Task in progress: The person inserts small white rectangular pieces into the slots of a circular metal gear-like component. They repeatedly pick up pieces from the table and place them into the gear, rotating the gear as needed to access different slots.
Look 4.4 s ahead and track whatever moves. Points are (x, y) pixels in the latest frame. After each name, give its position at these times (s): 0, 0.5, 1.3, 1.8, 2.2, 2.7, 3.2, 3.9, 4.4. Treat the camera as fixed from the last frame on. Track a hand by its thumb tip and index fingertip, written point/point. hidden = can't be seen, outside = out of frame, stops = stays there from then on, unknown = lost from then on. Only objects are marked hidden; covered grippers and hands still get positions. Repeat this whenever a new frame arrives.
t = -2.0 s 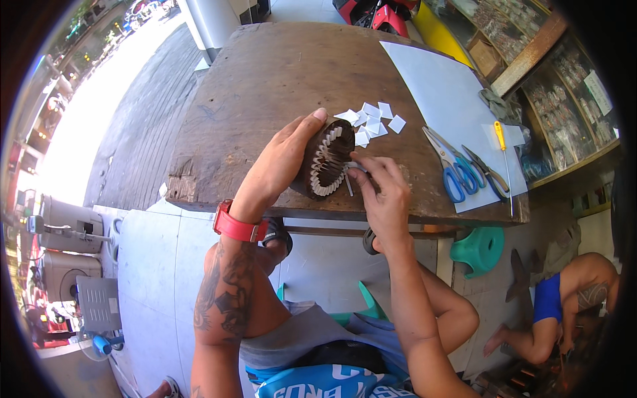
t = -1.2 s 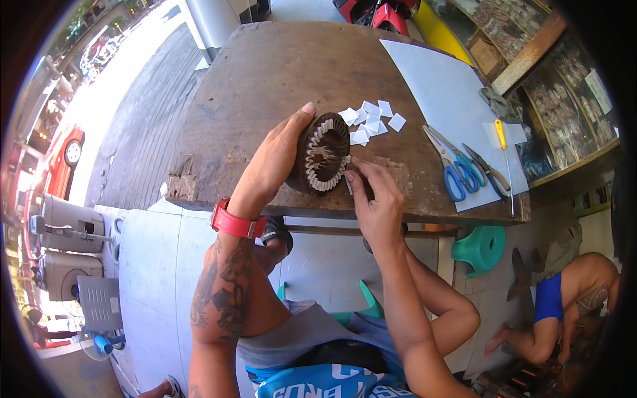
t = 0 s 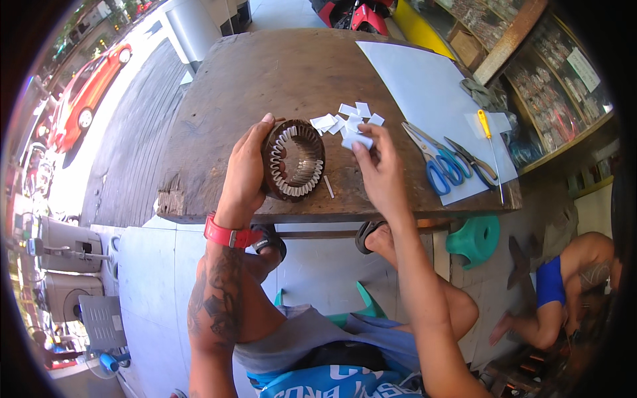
small white paper piece: (356, 141) (335, 172) (324, 176) (323, 174) (319, 173) hidden hidden hidden hidden
small white paper piece: hidden (346, 133) (346, 133) (346, 133) (346, 133) (350, 158) (357, 172) (362, 184) (368, 175)
small white paper piece: (342, 129) (342, 129) (342, 129) (342, 129) (342, 129) (342, 129) (364, 161) (358, 151) (358, 151)
left hand: (266, 113)/(287, 125) (266, 123)/(284, 134) (270, 117)/(289, 128) (272, 118)/(290, 130) (267, 121)/(286, 130) (271, 125)/(286, 123) (269, 124)/(286, 123) (272, 123)/(289, 123) (275, 124)/(292, 124)
right hand: (352, 145)/(354, 134) (327, 177)/(332, 162) (325, 184)/(322, 163) (323, 191)/(328, 172) (321, 191)/(324, 170) (354, 170)/(359, 160) (365, 170)/(362, 157) (368, 187)/(364, 172) (366, 174)/(368, 156)

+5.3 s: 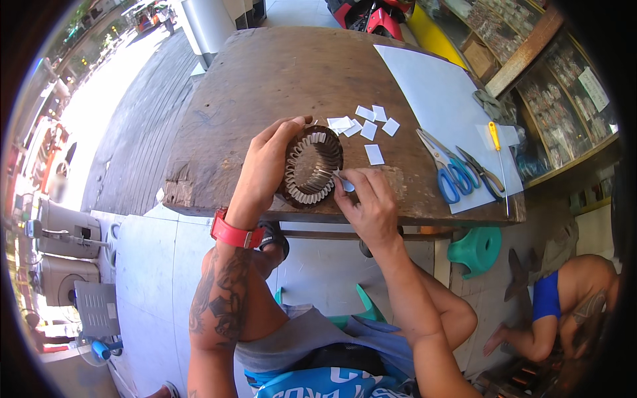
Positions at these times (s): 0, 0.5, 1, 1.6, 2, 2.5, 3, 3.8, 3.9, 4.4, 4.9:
small white paper piece: (374, 154) (374, 154) (374, 154) (374, 154) (374, 169) (375, 184) (357, 174) (337, 173) stops
right hand: (338, 184)/(343, 172) (341, 183)/(339, 165) (341, 182)/(343, 164) (381, 158)/(379, 146) (372, 164)/(379, 157) (375, 177)/(381, 170) (355, 185)/(358, 162) (343, 180)/(339, 163) (342, 177)/(340, 159) (344, 176)/(342, 161) (343, 177)/(345, 161)

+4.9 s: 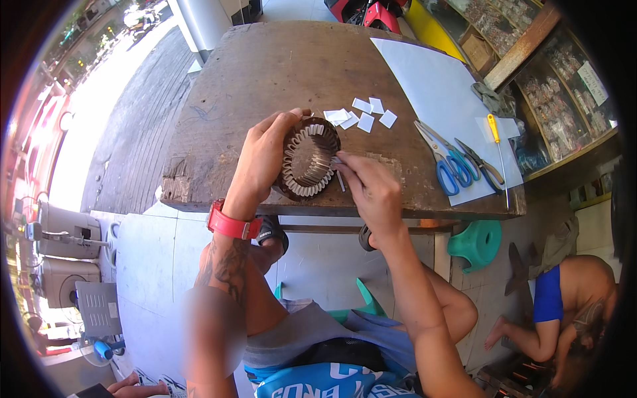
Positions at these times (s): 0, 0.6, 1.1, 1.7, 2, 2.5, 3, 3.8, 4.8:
round slotted metal stator: (310, 158) (311, 157) (305, 155) (297, 159) (298, 159) (299, 159) (301, 162) stops
small white paper piece: (365, 122) (365, 122) (365, 121) (389, 153) (351, 172) (353, 170) (340, 172) (330, 172) (336, 166)
left hand: (290, 114)/(307, 117) (291, 113)/(308, 115) (280, 112)/(298, 116) (270, 111)/(284, 121) (274, 111)/(288, 122) (272, 117)/(292, 122) (274, 121)/(291, 121) (286, 120)/(299, 123) (280, 119)/(294, 126)
right hand: (341, 170)/(342, 153) (337, 182)/(339, 160) (363, 125)/(374, 121) (380, 155)/(387, 136) (349, 185)/(354, 160) (350, 179)/(355, 159) (333, 174)/(337, 160) (339, 182)/(333, 168) (339, 171)/(332, 152)

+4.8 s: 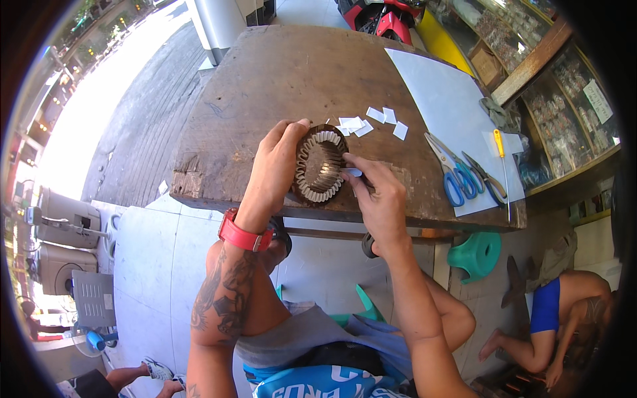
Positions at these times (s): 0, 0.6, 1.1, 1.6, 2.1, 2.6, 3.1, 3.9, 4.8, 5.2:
small white paper piece: (400, 130) (400, 130) (400, 130) (400, 130) (391, 153) (391, 165) (361, 181) (347, 175) stops
right hand: (352, 177)/(346, 158) (348, 184)/(352, 167) (348, 181)/(352, 168) (346, 195)/(349, 177) (393, 163)/(395, 151) (390, 158)/(400, 156) (359, 194)/(363, 168) (356, 185)/(349, 171) (352, 183)/(354, 167) (348, 184)/(353, 165)

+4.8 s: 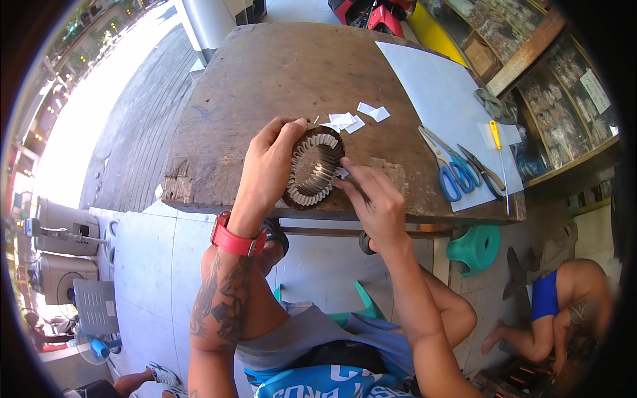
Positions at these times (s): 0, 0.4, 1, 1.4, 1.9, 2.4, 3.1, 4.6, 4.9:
small white paper piece: (355, 124) (355, 124) (355, 124) (370, 156) (366, 165) (356, 167) (340, 172) hidden hidden
small white paper piece: (380, 114) (380, 114) (380, 114) (380, 114) (380, 114) (380, 114) (380, 114) (380, 119) (400, 140)
left hand: (296, 123)/(306, 128) (298, 120)/(305, 127) (285, 121)/(296, 124) (288, 121)/(302, 125) (286, 121)/(301, 124) (288, 122)/(303, 128) (298, 122)/(307, 127) (300, 115)/(311, 119) (298, 107)/(314, 118)
right hand: (345, 181)/(345, 165) (340, 182)/(344, 163) (367, 133)/(369, 130) (377, 156)/(381, 151) (360, 167)/(362, 153) (348, 171)/(353, 155) (342, 180)/(341, 161) (382, 121)/(383, 112) (394, 142)/(393, 131)

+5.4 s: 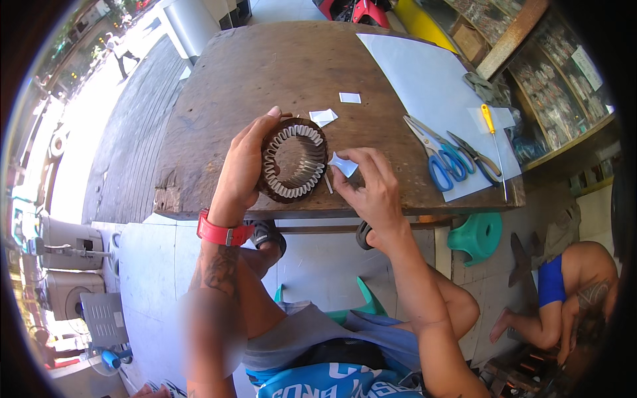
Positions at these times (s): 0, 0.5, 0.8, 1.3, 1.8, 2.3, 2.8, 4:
small white paper piece: (343, 165) (323, 168) (328, 167) (326, 164) hidden hidden hidden hidden
small white paper piece: (349, 98) (349, 98) (349, 98) (349, 98) (349, 98) (346, 141) (375, 186) (328, 161)
right hand: (335, 170)/(341, 154) (331, 176)/(327, 162) (327, 175)/(327, 154) (328, 180)/(335, 161) (339, 166)/(342, 152) (350, 171)/(356, 145) (371, 189)/(377, 172) (331, 168)/(329, 149)

